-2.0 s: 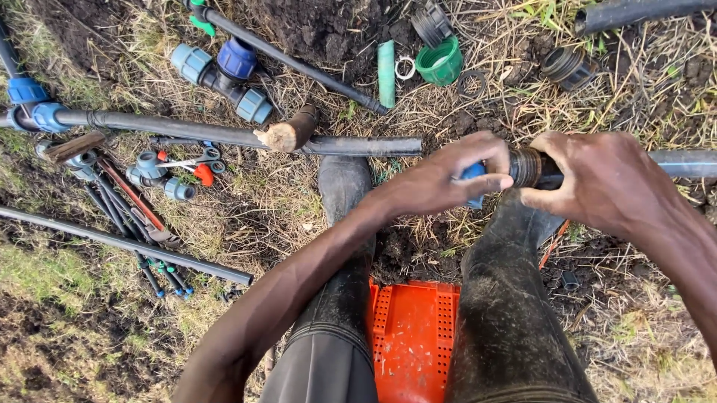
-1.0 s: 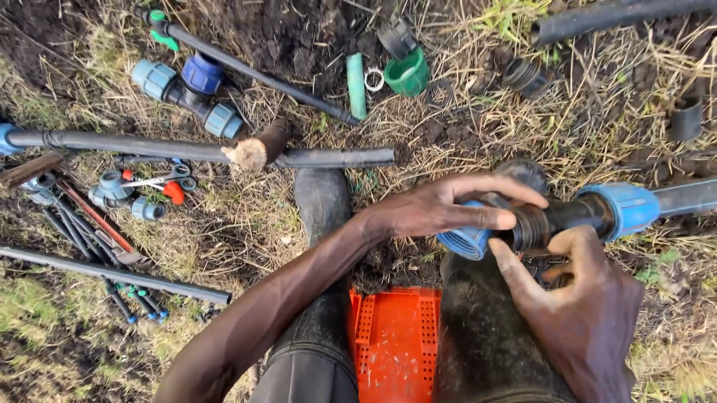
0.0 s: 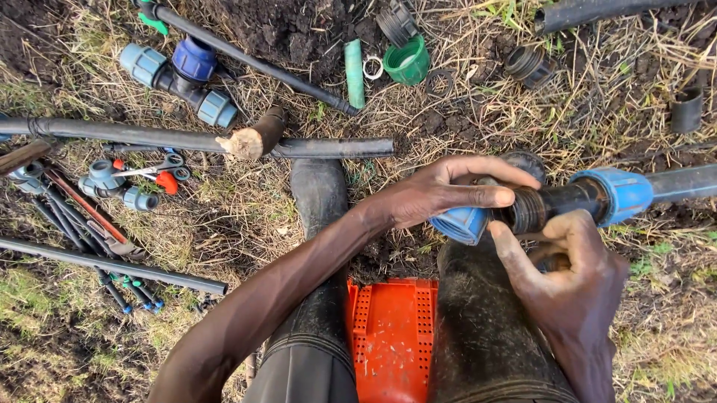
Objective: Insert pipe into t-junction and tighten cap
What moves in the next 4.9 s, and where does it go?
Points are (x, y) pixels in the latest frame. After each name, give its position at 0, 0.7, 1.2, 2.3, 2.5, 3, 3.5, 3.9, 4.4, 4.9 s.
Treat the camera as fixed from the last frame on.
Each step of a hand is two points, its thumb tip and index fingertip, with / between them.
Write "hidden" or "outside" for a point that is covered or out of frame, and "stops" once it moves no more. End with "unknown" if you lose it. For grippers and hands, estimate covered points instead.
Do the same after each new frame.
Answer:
blue compression cap: (460, 222) (469, 253) (466, 251) (456, 234) (442, 205) (422, 193) (422, 185) (417, 177) (367, 233) hidden
black T-junction with blue nut and attached pipe: (562, 205) (583, 253) (575, 246) (550, 216) (531, 173) (478, 163) (468, 159) (469, 151) (466, 205) (475, 326)
left hand: (500, 200)/(530, 187) (517, 254)/(558, 224) (516, 240)/(549, 213) (499, 206)/(523, 190) (476, 159)/(502, 152) (433, 146)/(454, 144) (426, 144)/(442, 143) (412, 144)/(426, 146) (371, 187)/(407, 200) unknown
right hand: (497, 230)/(543, 243) (510, 260)/(577, 221) (502, 255)/(571, 212) (493, 247)/(552, 190) (612, 205)/(637, 211) (525, 189)/(539, 211) (423, 216)/(446, 162) (502, 181)/(543, 123) (541, 235)/(544, 177) outside/(587, 390)

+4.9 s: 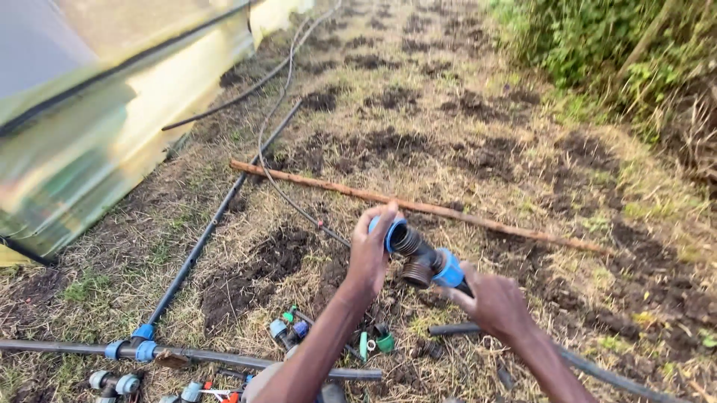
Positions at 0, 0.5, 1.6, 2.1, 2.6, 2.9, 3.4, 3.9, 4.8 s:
blue compression cap: (387, 233) (388, 223) (327, 150) (341, 147) (338, 147) (324, 147) (312, 145) (301, 134) (316, 138)
black T-junction with blue nut and attached pipe: (420, 256) (407, 237) (366, 178) (367, 172) (363, 172) (360, 172) (373, 168) (375, 159) (376, 166)
left hand: (394, 211)/(397, 217) (386, 199)/(388, 202) (336, 136)/(323, 124) (358, 128)/(340, 129) (357, 126)/(341, 124) (327, 118)/(321, 119) (287, 116)/(305, 123) (304, 133)/(289, 114) (320, 139)/(305, 124)
right hand: (451, 296)/(461, 278) (427, 270)/(443, 241) (400, 222)/(428, 214) (406, 218)/(430, 207) (403, 218)/(424, 202) (401, 218)/(423, 206) (411, 213)/(433, 217) (415, 207)/(434, 215) (409, 216)/(433, 223)

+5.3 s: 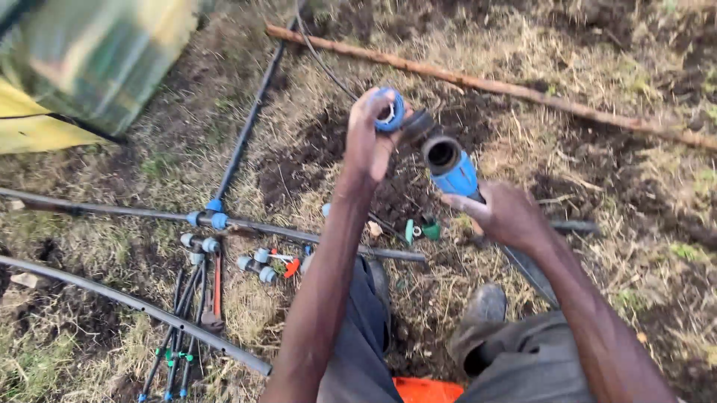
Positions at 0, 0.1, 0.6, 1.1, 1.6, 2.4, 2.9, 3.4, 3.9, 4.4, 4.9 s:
blue compression cap: (387, 110) (388, 112) (398, 125) (410, 146) (411, 141) (404, 139) (390, 118) (378, 118) (377, 121) (382, 125) (380, 126)
black T-junction with blue nut and attached pipe: (437, 147) (441, 147) (442, 142) (461, 139) (464, 144) (457, 146) (426, 154) (411, 155) (411, 157) (416, 160) (420, 156)
left hand: (387, 97)/(384, 89) (389, 96)/(392, 94) (399, 95)/(397, 96) (419, 117)/(426, 116) (431, 127)/(438, 126) (395, 112)/(403, 121) (389, 100)/(384, 97) (386, 108)/(387, 100) (399, 109)/(403, 102) (404, 109)/(404, 101) (385, 104)/(383, 98)
right hand: (446, 205)/(471, 223) (454, 200)/(482, 218) (456, 198)/(487, 208) (481, 196)/(503, 217) (481, 195)/(499, 219) (465, 195)/(485, 219) (445, 204)/(471, 220) (430, 205)/(458, 211) (437, 204)/(464, 202) (449, 206)/(470, 202) (458, 205)/(473, 209)

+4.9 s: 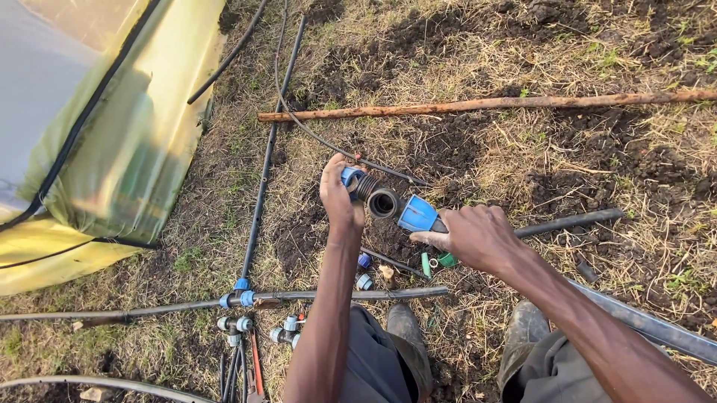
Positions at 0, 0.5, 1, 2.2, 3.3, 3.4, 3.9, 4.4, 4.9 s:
blue compression cap: (352, 179) (368, 191) (399, 236) (421, 285) stops
black T-junction with blue nut and attached pipe: (383, 199) (413, 183) (418, 198) (410, 197) (399, 217) (399, 218) (399, 227) (406, 238) (403, 233)
left hand: (342, 163)/(341, 157) (363, 177)/(368, 179) (394, 211)/(388, 214) (377, 195)/(383, 169) (359, 176)/(369, 194) (359, 175)/(368, 196) (366, 185)/(371, 210) (366, 202)/(370, 223) (362, 196)/(371, 217)
right hand: (431, 236)/(449, 235) (460, 234)/(469, 237) (452, 236)/(476, 251) (436, 237)/(459, 239) (436, 252)/(460, 263) (439, 253)/(464, 261) (445, 254)/(462, 269) (462, 257)/(471, 268) (454, 255)/(474, 274)

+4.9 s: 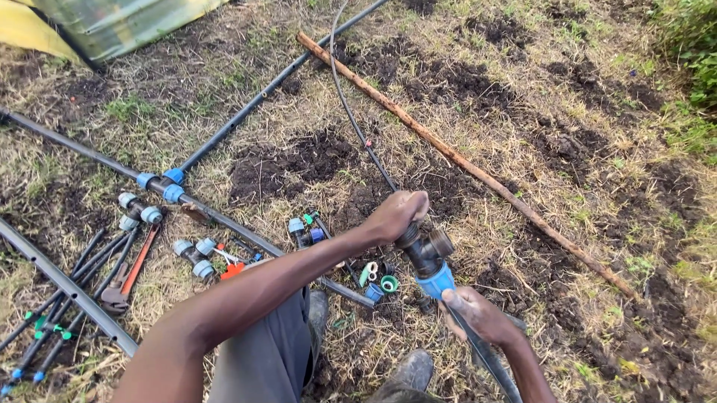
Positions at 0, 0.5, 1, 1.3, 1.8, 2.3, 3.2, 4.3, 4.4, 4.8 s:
black T-junction with blue nut and attached pipe: (425, 249) (425, 250) (421, 250) (414, 244) (424, 255) (412, 267) (415, 263) (421, 260) (427, 260) (436, 256)
left hand: (423, 195)/(415, 218) (438, 201)/(424, 229) (428, 201)/(416, 226) (423, 191)/(416, 216) (448, 213)/(433, 230) (440, 222)/(420, 246) (450, 215)/(425, 238) (445, 208)/(426, 227) (446, 204)/(426, 228) (456, 207)/(434, 229)
right hand: (449, 294)/(449, 319) (444, 305)/(444, 313) (424, 295)/(437, 299) (419, 285)/(442, 294) (426, 301)/(426, 288) (413, 309)/(418, 286) (416, 318)/(413, 295) (431, 306)/(429, 271) (438, 316)/(421, 285) (425, 314)/(420, 289)

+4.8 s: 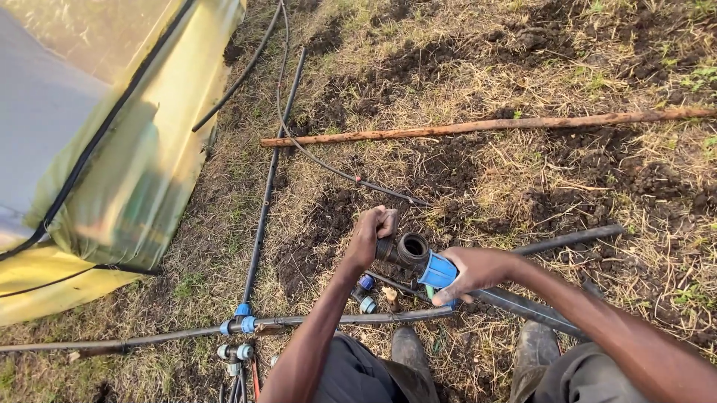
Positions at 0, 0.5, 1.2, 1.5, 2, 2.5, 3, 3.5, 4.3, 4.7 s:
black T-junction with blue nut and attached pipe: (407, 252) (406, 253) (416, 232) (419, 246) (431, 203) (428, 203) (426, 197) (429, 191) stops
small black ring insert: hidden hidden hidden (368, 219) (402, 252) (466, 317) (472, 309) (477, 301) stops
left hand: (377, 210)/(375, 239) (374, 213)/(376, 238) (385, 215)/(388, 234) (351, 205)/(372, 228) (419, 264)/(400, 261) (469, 320)/(473, 319) (468, 306)/(471, 294) (471, 303)/(469, 296) (470, 306)/(472, 304) (475, 301)/(470, 306)
right hand: (438, 305)/(435, 281) (438, 304)/(435, 270) (451, 278)/(443, 248) (450, 297)/(451, 283) (461, 257)/(461, 216) (475, 253)/(475, 228) (481, 244)/(482, 227) (491, 242)/(488, 223) (491, 244)/(493, 228) (494, 246)/(494, 228)

